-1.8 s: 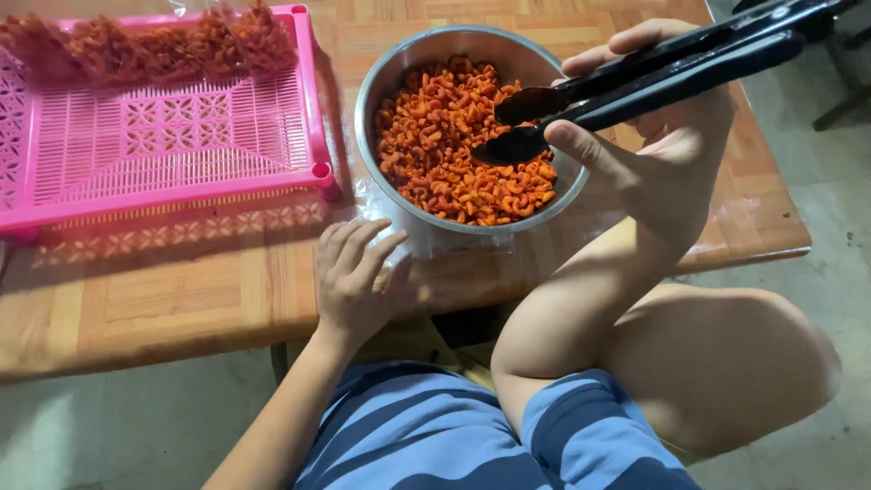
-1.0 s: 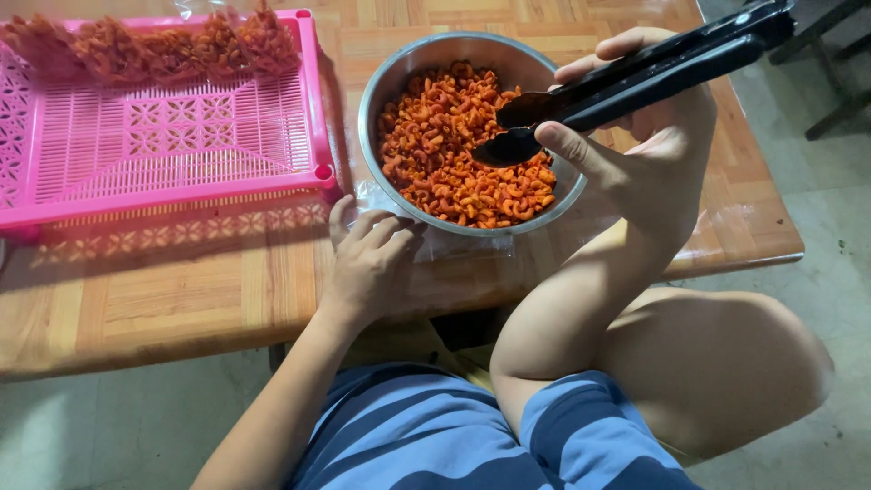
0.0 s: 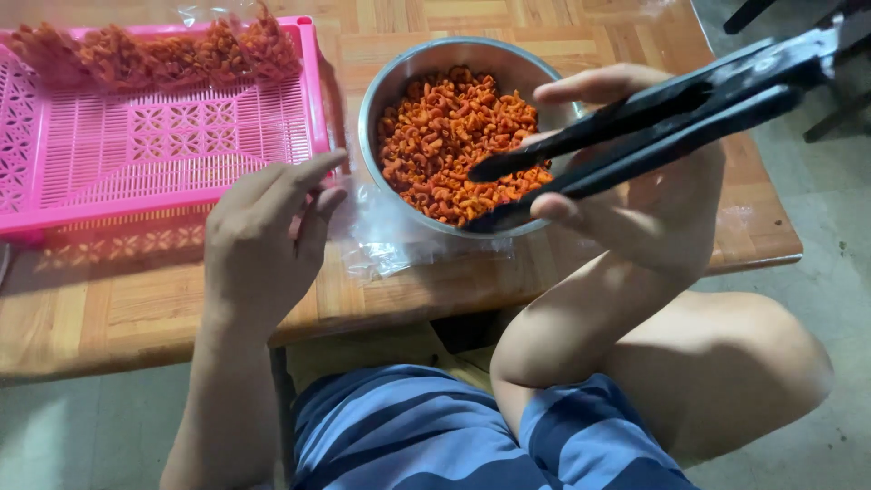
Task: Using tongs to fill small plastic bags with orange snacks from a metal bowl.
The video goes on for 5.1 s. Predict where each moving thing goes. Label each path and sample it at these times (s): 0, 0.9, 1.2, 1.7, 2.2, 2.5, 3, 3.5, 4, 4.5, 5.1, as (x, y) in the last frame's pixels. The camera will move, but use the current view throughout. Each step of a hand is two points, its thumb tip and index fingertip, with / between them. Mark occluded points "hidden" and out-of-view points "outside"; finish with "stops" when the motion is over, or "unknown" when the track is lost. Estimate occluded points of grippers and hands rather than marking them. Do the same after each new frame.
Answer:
black kitchen tongs: (660, 125) (486, 238) (513, 202) (555, 178) (510, 221) (501, 215) (504, 213) (498, 216) (483, 226) (462, 221) (439, 239)
small clear plastic bag: (365, 211) (405, 238) (401, 190) (406, 170) (405, 201) (406, 209) (405, 210) (405, 210) (406, 218) (410, 221) (402, 239)
left hand: (339, 190)/(339, 153) (430, 211)/(426, 140) (415, 185)/(404, 124) (391, 175)/(386, 168) (412, 203)/(411, 184) (414, 215)/(404, 197) (416, 212)/(408, 204) (419, 216)/(414, 200) (418, 219)/(411, 210) (421, 229)/(415, 213) (421, 234)/(407, 223)
right hand: (536, 206)/(573, 92) (471, 319)/(441, 232) (476, 292)/(453, 204) (488, 275)/(484, 135) (470, 311)/(440, 234) (466, 305)/(451, 252) (469, 308)/(438, 187) (473, 304)/(439, 203) (469, 311)/(426, 216) (458, 302)/(424, 208) (451, 311)/(423, 235)

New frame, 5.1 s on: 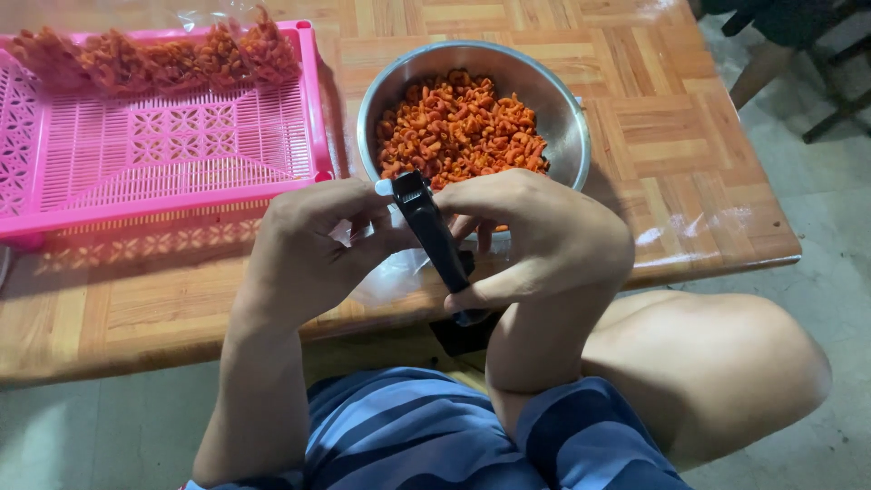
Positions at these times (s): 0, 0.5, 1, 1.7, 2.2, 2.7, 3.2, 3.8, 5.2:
black kitchen tongs: (435, 242) (439, 236) (431, 233) (468, 195) (449, 204) (449, 207) (449, 213) (644, 91) (574, 147)
small clear plastic bag: (399, 242) (404, 240) (400, 240) (397, 200) (383, 167) (398, 174) (381, 167) (354, 183) (384, 216)
left hand: (418, 237)/(404, 226) (428, 252)/(379, 230) (428, 246)/(421, 173) (377, 215)/(374, 207) (388, 178)/(316, 114) (426, 213)/(375, 142) (375, 162)/(341, 123) (386, 199)/(330, 159) (436, 239)/(374, 174)
right hand: (448, 314)/(420, 238) (449, 307)/(411, 224) (451, 302)/(409, 227) (460, 277)/(424, 181) (439, 286)/(403, 199) (442, 288)/(402, 184) (445, 293)/(409, 198) (572, 142)/(613, 52) (461, 238)/(518, 110)

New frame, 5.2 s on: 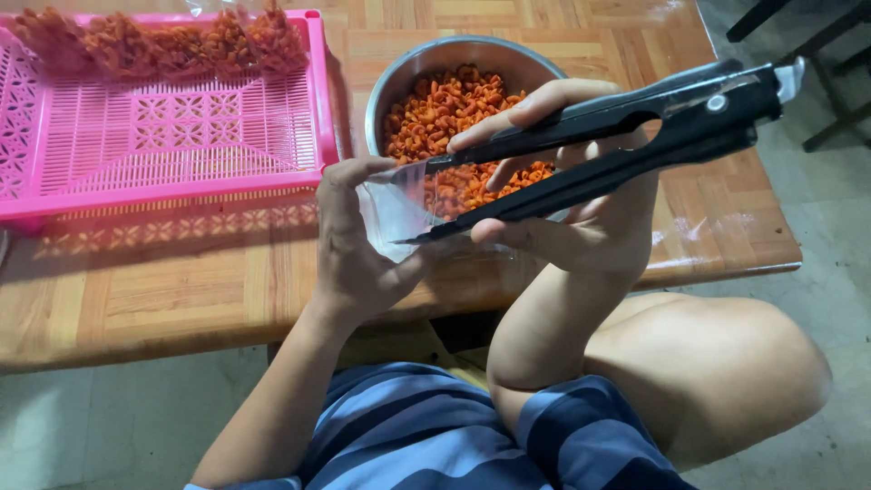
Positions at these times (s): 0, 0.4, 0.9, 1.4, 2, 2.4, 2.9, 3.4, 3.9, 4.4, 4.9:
black kitchen tongs: (599, 147) (615, 135) (678, 84) (570, 83) (580, 90) (573, 95) (568, 94) (578, 89) (601, 70) (616, 84) (545, 103)
small clear plastic bag: (395, 211) (403, 216) (417, 200) (417, 205) (421, 206) (421, 207) (423, 209) (420, 208) (418, 203) (418, 204) (425, 221)
left hand: (446, 236)/(387, 169) (422, 241)/(384, 181) (423, 235)/(378, 185) (427, 234)/(382, 191) (429, 236)/(389, 191) (429, 237)/(390, 192) (430, 240)/(393, 194) (430, 239)/(393, 195) (431, 235)/(390, 194) (431, 239)/(392, 198) (428, 250)/(399, 210)
right hand: (478, 236)/(543, 108) (488, 222)/(555, 105) (608, 115)/(680, 39) (529, 99)/(576, 77) (543, 98)/(589, 87) (537, 107)/(581, 90) (534, 104)/(578, 87) (538, 101)/(579, 85) (558, 68)/(612, 43) (544, 105)/(607, 59) (465, 157)/(511, 87)

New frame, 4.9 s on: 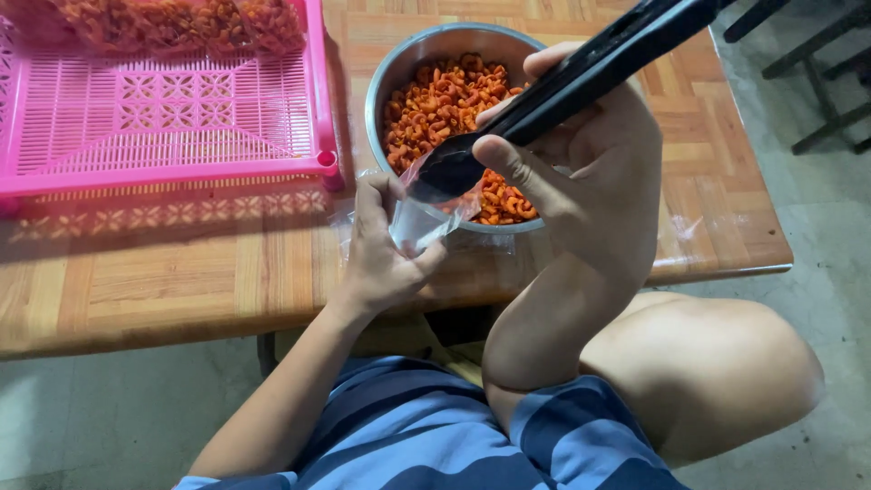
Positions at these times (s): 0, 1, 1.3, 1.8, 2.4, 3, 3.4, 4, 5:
black kitchen tongs: (565, 93) (576, 76) (563, 80) (563, 80) (573, 76) (606, 63) (632, 68) (616, 88) (555, 85)
right hand: (478, 146)/(530, 74) (534, 90)/(577, 78) (524, 97)/(567, 73) (524, 94)/(564, 76) (533, 91)/(569, 70) (566, 56)/(617, 37) (569, 77)/(631, 40) (511, 141)/(572, 67) (518, 97)/(562, 78)

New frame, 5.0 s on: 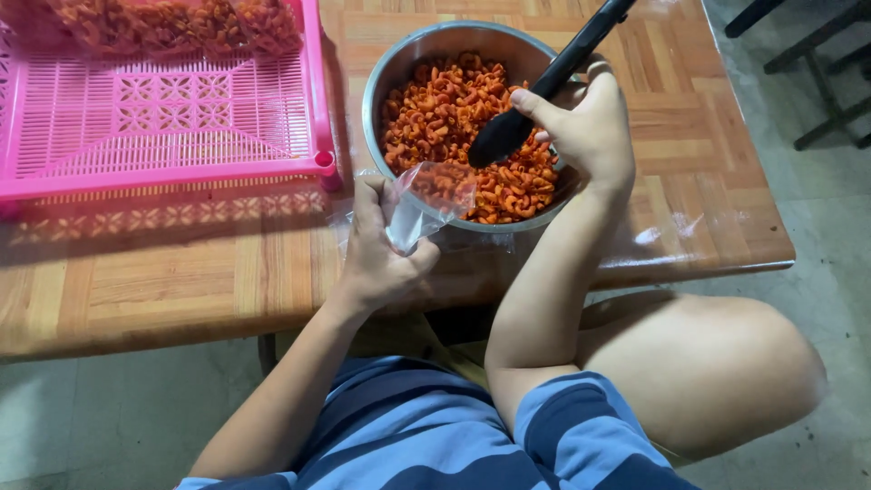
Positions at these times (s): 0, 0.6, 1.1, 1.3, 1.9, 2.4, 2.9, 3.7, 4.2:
black kitchen tongs: (553, 82) (538, 85) (569, 68) (576, 65) (635, 76) (632, 81) (562, 76) (529, 83) (566, 69)
right hand: (515, 95)/(559, 74) (504, 102)/(540, 76) (531, 71)/(573, 51) (538, 67)/(583, 44) (564, 100)/(624, 48) (542, 131)/(607, 58) (519, 91)/(563, 59) (494, 100)/(525, 74) (525, 76)/(569, 52)

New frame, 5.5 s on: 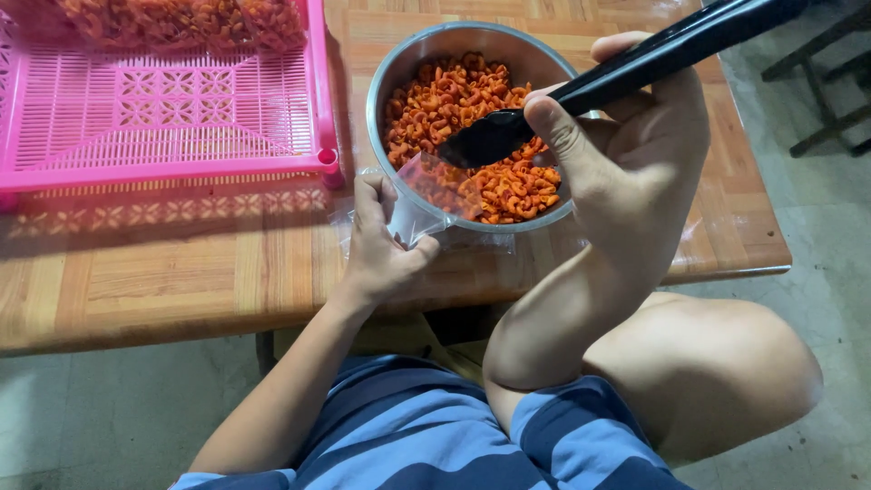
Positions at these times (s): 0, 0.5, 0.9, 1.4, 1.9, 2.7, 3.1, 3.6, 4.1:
black kitchen tongs: (619, 76) (594, 90) (660, 89) (530, 182) (468, 190) (527, 155) (499, 172) (564, 162) (612, 51)
small clear plastic bag: (425, 200) (425, 204) (415, 199) (418, 187) (410, 198) (405, 171) (400, 185) (395, 180) (390, 180)
left hand: (427, 239)/(391, 202) (427, 237)/(393, 205) (422, 236)/(390, 201) (413, 223)/(372, 186) (414, 235)/(381, 197) (360, 221)/(371, 221) (378, 228)/(380, 205) (347, 202)/(366, 192) (342, 199)/(360, 196)
right hand: (531, 101)/(601, 54) (492, 138)/(552, 76) (538, 136)/(614, 68) (488, 279)/(496, 178) (433, 281)/(437, 189) (434, 251)/(470, 155) (430, 273)/(444, 183) (477, 233)/(518, 117) (567, 52)/(630, 18)

